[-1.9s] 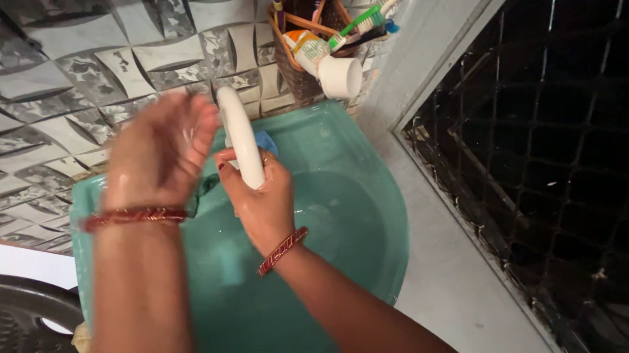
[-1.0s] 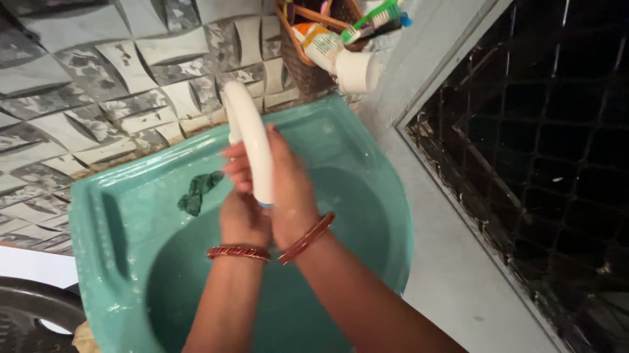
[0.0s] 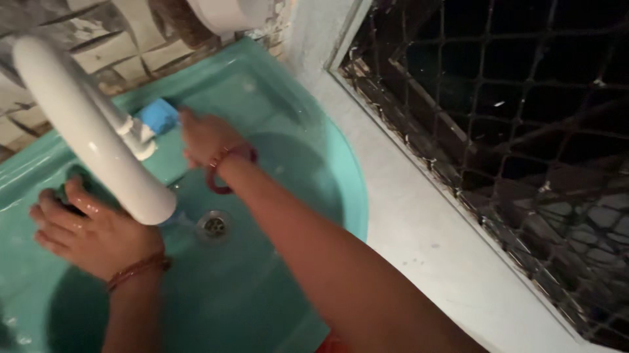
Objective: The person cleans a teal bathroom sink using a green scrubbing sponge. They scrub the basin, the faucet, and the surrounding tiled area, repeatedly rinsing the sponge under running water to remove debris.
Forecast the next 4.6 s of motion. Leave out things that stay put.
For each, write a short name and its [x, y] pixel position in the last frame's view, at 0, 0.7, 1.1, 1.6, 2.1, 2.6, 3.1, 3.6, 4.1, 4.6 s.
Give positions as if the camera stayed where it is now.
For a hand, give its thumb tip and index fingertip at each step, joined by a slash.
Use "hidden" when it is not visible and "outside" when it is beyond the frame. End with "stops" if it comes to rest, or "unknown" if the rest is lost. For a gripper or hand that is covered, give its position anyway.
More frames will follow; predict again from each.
green scrubbing sponge: [75, 188] [171, 117] [214, 86] [266, 94] hidden hidden hidden [198, 116] [274, 108] [319, 143]
left hand: [125, 195]/[85, 185] [204, 159]/[144, 147] [249, 112]/[221, 82] [274, 125]/[270, 96] [308, 98]/[294, 64] [311, 82]/[302, 74] [291, 93]/[278, 64] [231, 128]/[194, 105] [279, 124]/[262, 89] [334, 160]/[316, 124]
right hand: [180, 109]/[187, 142] [190, 132]/[183, 120] [272, 126]/[277, 74] [278, 125]/[279, 72] [287, 125]/[291, 78] [285, 132]/[297, 95] [283, 133]/[302, 79] [275, 133]/[307, 75] [295, 129]/[320, 87] [342, 168]/[333, 135]

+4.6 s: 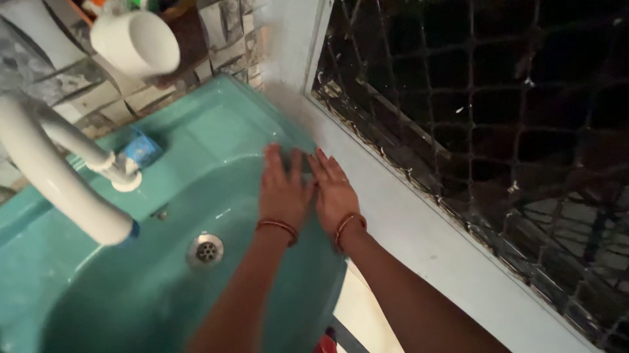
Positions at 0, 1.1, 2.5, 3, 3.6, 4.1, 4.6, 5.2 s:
green scrubbing sponge: [295, 165] [288, 313] [213, 274] [191, 265] [162, 253] hidden hidden [209, 240]
left hand: [314, 179]/[293, 147] [299, 326]/[296, 314] [210, 287]/[195, 273] [206, 257]/[203, 253] [183, 264]/[183, 252] [210, 266]/[191, 239] [222, 262]/[219, 255] [182, 227]/[194, 221]
right hand: [322, 186]/[310, 156] [321, 280]/[287, 265] [217, 290]/[203, 254] [210, 277]/[211, 238] [205, 282]/[210, 241] [201, 287]/[210, 241] [150, 163]/[144, 128] [154, 174]/[144, 167]

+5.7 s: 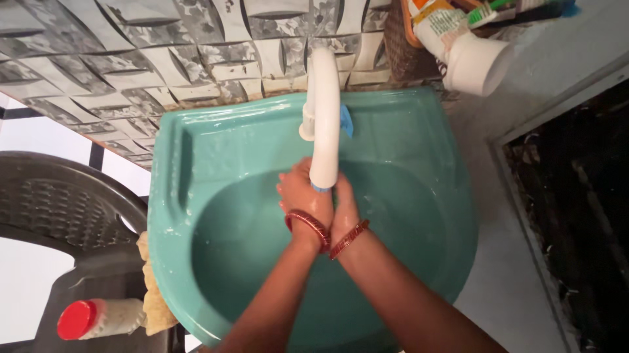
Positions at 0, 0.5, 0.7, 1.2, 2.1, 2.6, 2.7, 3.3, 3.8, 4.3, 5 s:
green scrubbing sponge: hidden hidden hidden hidden [347, 51] [331, 66] [327, 93] [315, 175] [273, 132] [250, 135] [221, 140]
left hand: [326, 168]/[325, 168] [320, 151]/[321, 143] [333, 159]/[328, 146] [323, 150]/[336, 143] [382, 48]/[371, 72] [366, 57]/[342, 82] [329, 11]/[338, 54] [318, 162]/[330, 160] [261, 115]/[268, 115] [275, 129]/[247, 99] [231, 143]/[205, 126]
right hand: [331, 164]/[293, 171] [324, 159]/[302, 162] [331, 150]/[320, 159] [338, 69]/[290, 105] [289, 152]/[295, 154] [281, 159]/[289, 157] [295, 161]/[299, 160] [362, 165]/[344, 157] [304, 116]/[290, 105] [298, 138]/[292, 138] [286, 131]/[274, 131]

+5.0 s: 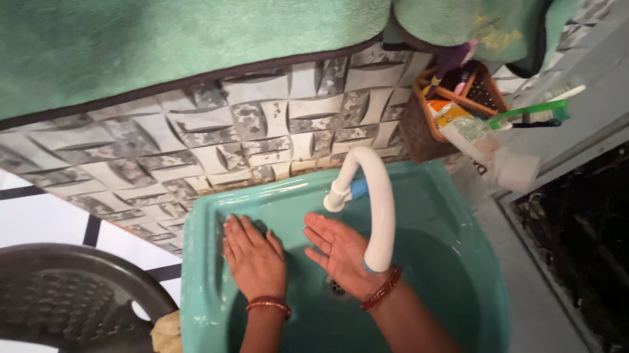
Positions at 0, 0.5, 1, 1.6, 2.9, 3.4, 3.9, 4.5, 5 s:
green scrubbing sponge: [261, 229] hidden hidden [394, 226] [367, 265] [382, 233] [376, 259] [349, 236] [358, 279]
left hand: [270, 232]/[246, 218] [276, 226]/[279, 222] [326, 246]/[334, 244] [383, 223]/[389, 217] [346, 243]/[361, 240] [369, 220]/[365, 212] [350, 239]/[359, 227] [337, 216]/[346, 220] [352, 253]/[361, 251]
right hand: [327, 221]/[310, 218] [328, 218]/[309, 219] [349, 229]/[324, 220] [406, 231]/[409, 203] [405, 223]/[426, 200] [387, 216]/[393, 195] [371, 230]/[358, 212] [352, 230]/[337, 230] [368, 250]/[354, 248]

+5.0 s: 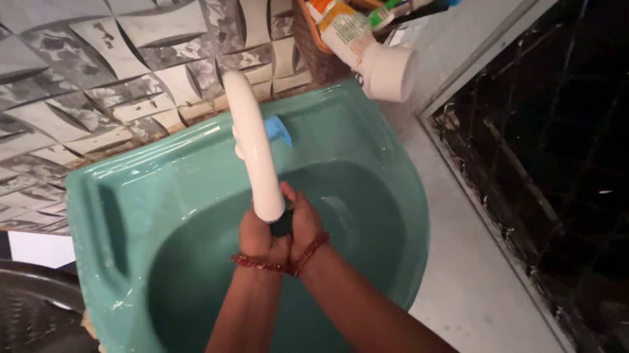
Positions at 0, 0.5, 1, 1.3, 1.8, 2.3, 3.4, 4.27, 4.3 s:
green scrubbing sponge: [282, 220] [231, 165] [231, 106] hidden hidden hidden [202, 208] hidden hidden
left hand: [271, 195]/[280, 190] [197, 135]/[220, 134] [214, 76]/[234, 77] [257, 181]/[232, 152] [247, 174]/[208, 154] [228, 185]/[199, 161] [195, 217]/[200, 188] [100, 199]/[81, 190] [98, 204]/[79, 190]
right hand: [292, 188]/[277, 189] [277, 165]/[258, 161] [276, 164]/[255, 165] [262, 137]/[252, 151] [282, 146]/[292, 151] [256, 180]/[270, 146] [231, 266]/[225, 241] [146, 251]/[131, 216] [143, 256]/[130, 220]

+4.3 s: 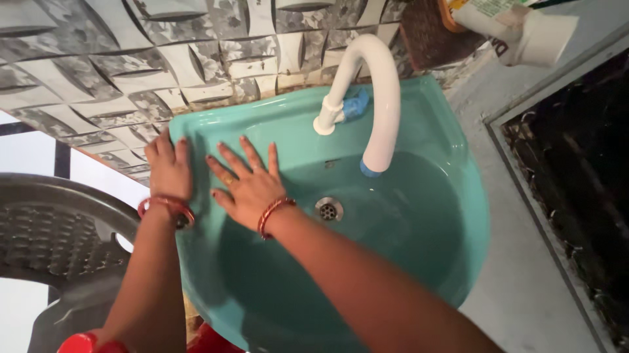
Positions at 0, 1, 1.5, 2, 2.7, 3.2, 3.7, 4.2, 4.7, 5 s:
green scrubbing sponge: hidden [383, 290] [350, 246] [348, 205] hidden hidden hidden [293, 140] [442, 95] [393, 18]
blue tap handle: [356, 104] [356, 104] [356, 104] [349, 105] [412, 95] stops
left hand: [183, 139]/[168, 123] [381, 294]/[378, 294] [354, 217]/[358, 217] [367, 190]/[367, 175] [352, 135]/[348, 147] [353, 154]/[348, 133] [371, 156]/[399, 144] [288, 108]/[306, 91] [464, 113]/[472, 109] [427, 18]/[414, 52]
right hand: [218, 193]/[213, 158] [409, 351]/[413, 324] [376, 166]/[390, 139] [359, 116]/[351, 105] [357, 145]/[333, 150] [350, 150]/[337, 152] [397, 82]/[367, 86] [370, 127]/[371, 118] [367, 123]/[351, 122] [361, 122]/[341, 114]

